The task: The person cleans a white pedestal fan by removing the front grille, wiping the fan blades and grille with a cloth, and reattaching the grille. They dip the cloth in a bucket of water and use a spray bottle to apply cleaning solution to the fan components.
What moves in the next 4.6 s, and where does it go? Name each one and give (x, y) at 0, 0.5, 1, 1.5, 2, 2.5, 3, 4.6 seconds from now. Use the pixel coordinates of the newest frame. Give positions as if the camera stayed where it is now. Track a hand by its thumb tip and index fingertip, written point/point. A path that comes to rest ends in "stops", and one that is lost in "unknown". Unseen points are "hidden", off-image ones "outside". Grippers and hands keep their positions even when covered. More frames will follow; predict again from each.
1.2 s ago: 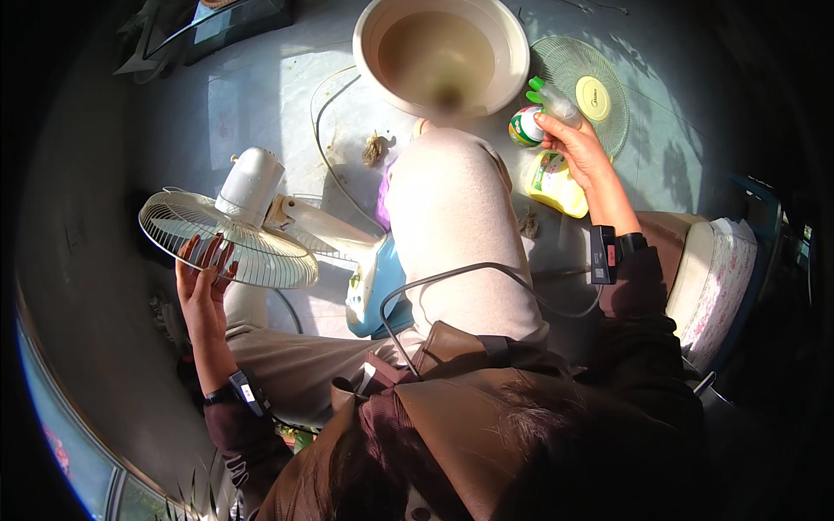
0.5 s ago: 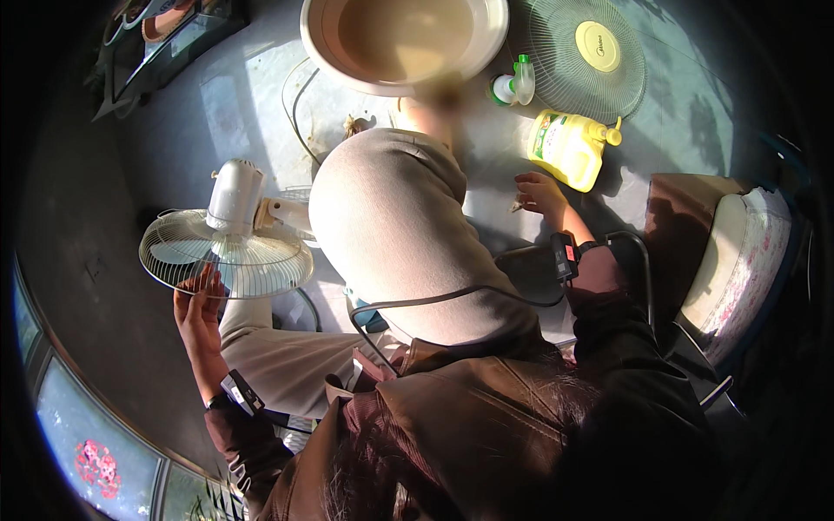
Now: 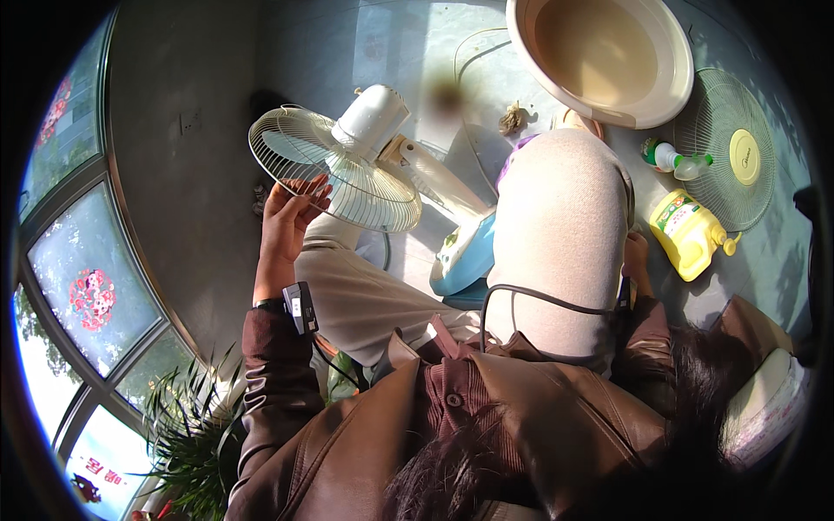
white pedestal fan with blue base: (362, 163) (349, 169) (332, 154) (332, 139) (325, 153) (325, 146) (328, 146) (341, 166)
small whitish cleaning cloth: (604, 211) (431, 7) (328, 141) (296, 163) (324, 136) (319, 133) (297, 132) hidden
left hand: (305, 195)/(304, 182) (311, 193)/(310, 180) (317, 204)/(310, 193) (317, 207)/(312, 197) (316, 207)/(313, 190) (317, 209)/(313, 195) (318, 207)/(314, 194) (307, 207)/(304, 194)
right hand: (618, 232)/(617, 233) (516, 12)/outside (340, 146)/(342, 141) (298, 168)/(304, 161) (333, 147)/(342, 145) (325, 144)/(326, 141) (309, 137)/(310, 133) (418, 161)/(417, 158)

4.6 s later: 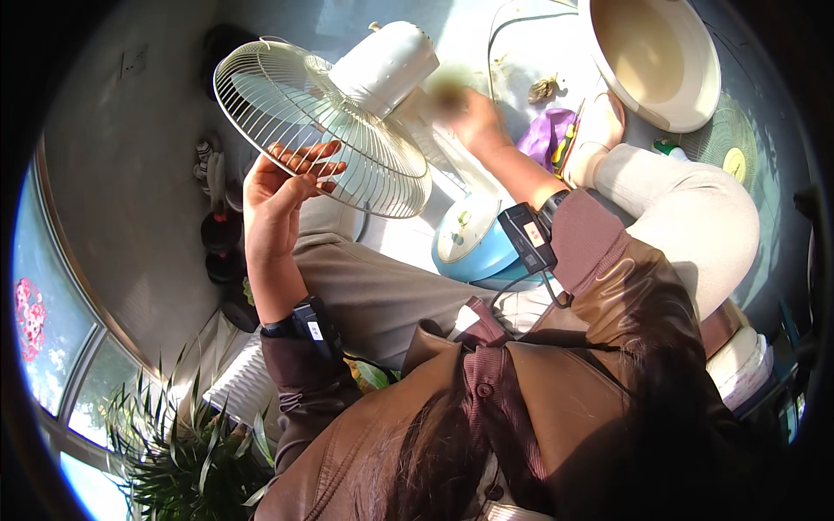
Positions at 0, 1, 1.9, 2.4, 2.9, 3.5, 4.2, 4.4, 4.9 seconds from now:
white pedestal fan with blue base: (362, 120) (344, 98) (325, 102) (319, 99) (313, 95) (305, 95) (298, 93) (296, 86) (301, 95)
small whitish cleaning cloth: hidden (372, 109) (306, 143) (286, 152) (296, 135) (288, 139) (270, 118) (259, 145) (306, 91)
left hand: (306, 178)/(301, 159) (228, 143)/(229, 139) (211, 158)/(237, 143) (214, 156)/(238, 143) (216, 155)/(241, 142) (218, 153)/(240, 142) (230, 146)/(249, 132) stops
right hand: (439, 124)/(436, 119) (375, 122)/(369, 114) (318, 140)/(315, 135) (304, 136)/(303, 135) (290, 119)/(294, 115) (280, 131)/(286, 123) (266, 110)/(265, 93) (256, 116)/(253, 99) (301, 93)/(300, 79)

